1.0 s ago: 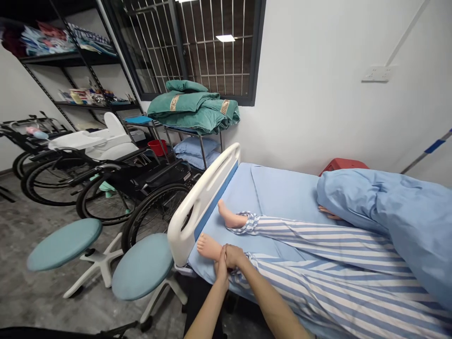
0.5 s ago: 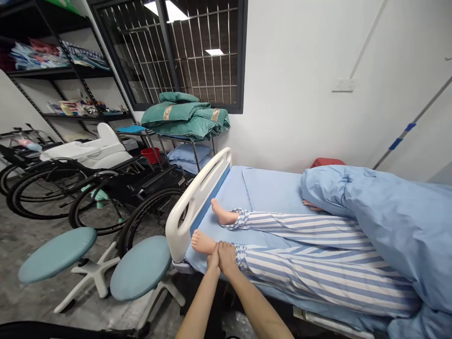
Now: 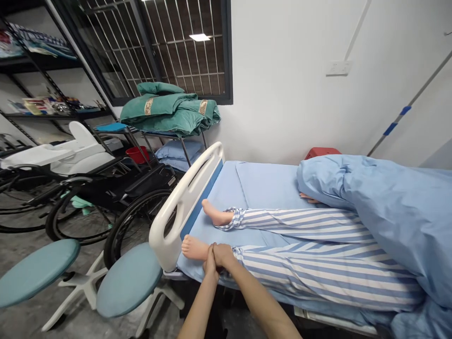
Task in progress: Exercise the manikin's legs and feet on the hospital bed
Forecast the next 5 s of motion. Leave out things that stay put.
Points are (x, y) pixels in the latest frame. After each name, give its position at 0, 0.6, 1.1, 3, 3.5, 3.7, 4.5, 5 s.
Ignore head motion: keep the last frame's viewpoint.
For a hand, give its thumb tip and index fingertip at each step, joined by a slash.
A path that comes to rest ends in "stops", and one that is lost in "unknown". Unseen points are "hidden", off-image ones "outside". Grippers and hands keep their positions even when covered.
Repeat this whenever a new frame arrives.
right hand: (215, 259)/(215, 248) (215, 255)/(214, 251) (215, 256)/(214, 250) (216, 262)/(215, 251) (216, 262)/(215, 253) (217, 263)/(217, 254) (249, 262)/(245, 256) (254, 255)/(253, 256)

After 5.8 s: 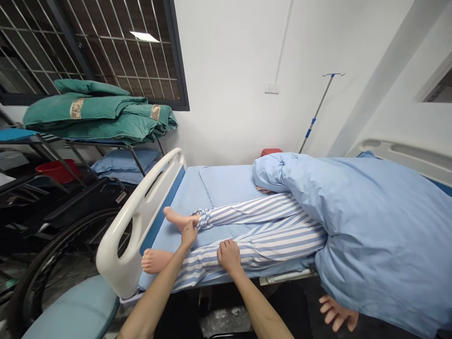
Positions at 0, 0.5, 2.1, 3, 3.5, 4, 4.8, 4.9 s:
left hand: (195, 229)/(197, 223) (196, 216)/(196, 219) (171, 210)/(171, 210) (169, 211)/(168, 211) (173, 211)/(170, 215) (170, 209)/(171, 211) (174, 211)/(174, 213) (174, 210)/(175, 211)
right hand: (220, 248)/(221, 248) (220, 248)/(220, 248) (178, 230)/(180, 220) stops

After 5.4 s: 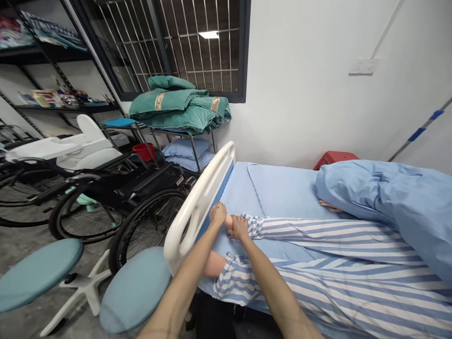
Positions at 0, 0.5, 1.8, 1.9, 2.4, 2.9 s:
manikin's right foot: (225, 219) (227, 220) (233, 226) stops
left hand: (223, 206)/(221, 207) (226, 211)/(225, 213) (195, 210)/(182, 211) (196, 211)/(182, 212) (195, 211)/(181, 213) (203, 238)/(199, 224)
right hand: (229, 231)/(231, 218) (230, 231)/(231, 219) (221, 271)/(220, 256) (219, 286)/(221, 263) (205, 278)/(211, 249) (221, 269)/(225, 257)

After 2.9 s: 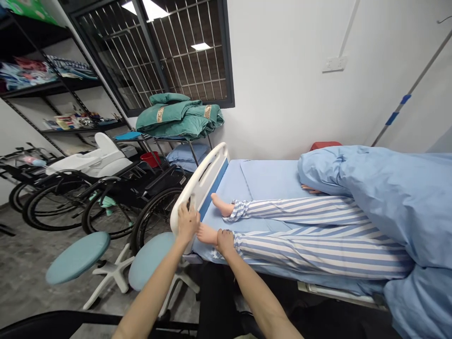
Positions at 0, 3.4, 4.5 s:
right hand: (212, 238)/(216, 230) (215, 247)/(218, 235) (215, 248)/(218, 235)

